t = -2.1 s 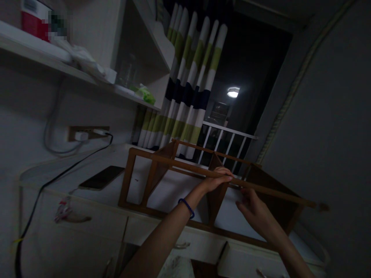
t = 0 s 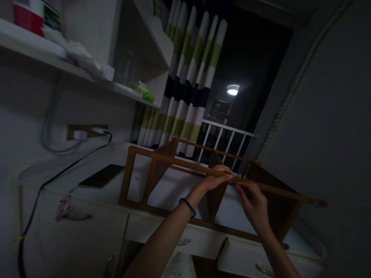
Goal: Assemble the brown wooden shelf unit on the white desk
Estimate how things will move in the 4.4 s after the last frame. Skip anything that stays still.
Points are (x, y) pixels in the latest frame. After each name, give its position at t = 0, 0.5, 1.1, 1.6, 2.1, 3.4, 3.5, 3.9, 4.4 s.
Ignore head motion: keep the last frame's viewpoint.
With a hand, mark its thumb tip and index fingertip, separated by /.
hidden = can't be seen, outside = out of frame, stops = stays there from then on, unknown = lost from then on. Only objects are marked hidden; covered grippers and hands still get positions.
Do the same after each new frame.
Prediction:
right hand: (238, 188)/(237, 186) (238, 188)/(237, 185) (238, 188)/(236, 186) (234, 187)/(236, 187) (233, 188)/(230, 183) (237, 183)/(233, 181) (237, 184)/(232, 182) (236, 185)/(233, 185) (231, 189)/(227, 185)

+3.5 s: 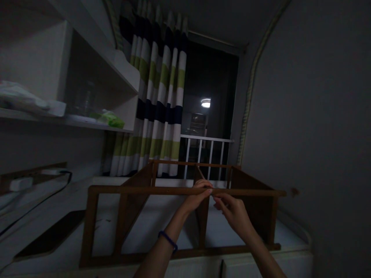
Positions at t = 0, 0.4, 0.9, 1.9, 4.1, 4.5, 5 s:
small metal Allen key: (214, 196) (214, 197) (210, 198) (216, 184) hidden (215, 187) (220, 195)
right hand: (217, 199)/(213, 197) (216, 200)/(215, 200) (212, 205)/(208, 202) (213, 190)/(220, 178) (209, 191)/(205, 187) (220, 188)/(214, 181) (228, 197)/(225, 193)

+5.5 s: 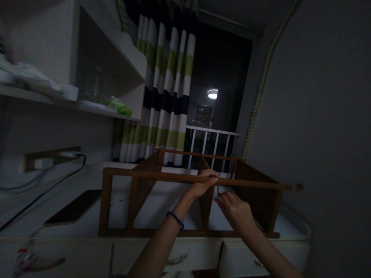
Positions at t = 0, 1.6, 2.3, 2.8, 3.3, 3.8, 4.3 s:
small metal Allen key: (218, 192) hidden (226, 185) (222, 189) (216, 190) (215, 189) (218, 187)
right hand: (219, 199)/(221, 200) (219, 182)/(209, 174) (233, 189)/(231, 182) (229, 200)/(227, 193) (222, 203)/(211, 196) (224, 203)/(209, 196) (218, 197)/(207, 192)

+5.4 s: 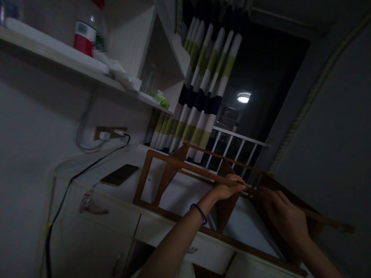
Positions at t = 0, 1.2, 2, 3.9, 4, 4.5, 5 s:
small metal Allen key: (252, 190) (244, 195) hidden hidden hidden (248, 181) (245, 194)
right hand: (265, 198)/(262, 189) (243, 207)/(231, 193) (243, 185)/(234, 180) (239, 180)/(234, 179) (240, 177)/(236, 178) (253, 177)/(251, 180) (251, 197)/(250, 200)

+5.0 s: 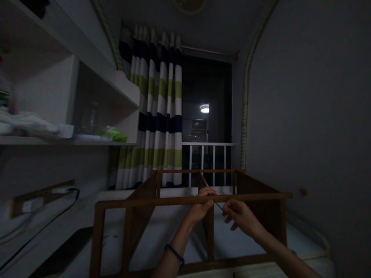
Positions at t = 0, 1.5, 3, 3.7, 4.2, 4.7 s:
small metal Allen key: (219, 206) hidden hidden (224, 198) (220, 211) (215, 209)
right hand: (224, 208)/(226, 210) (216, 217)/(213, 215) (212, 203)/(200, 199) (232, 203)/(228, 194) (235, 221)/(224, 217) (224, 229)/(210, 223)

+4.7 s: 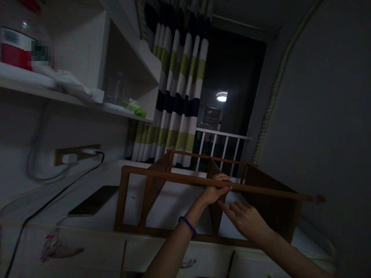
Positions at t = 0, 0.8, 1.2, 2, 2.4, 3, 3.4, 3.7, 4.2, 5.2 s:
small metal Allen key: (228, 193) (229, 192) (229, 191) (230, 189) (229, 190) (230, 191) hidden hidden hidden (235, 193)
right hand: (234, 212)/(221, 204) (238, 204)/(228, 197) (233, 201)/(226, 196) (227, 200)/(222, 194) (227, 203)/(219, 194) (233, 207)/(226, 201) (234, 201)/(226, 195) (230, 198)/(227, 196) (229, 185)/(224, 182) (244, 200)/(238, 194)

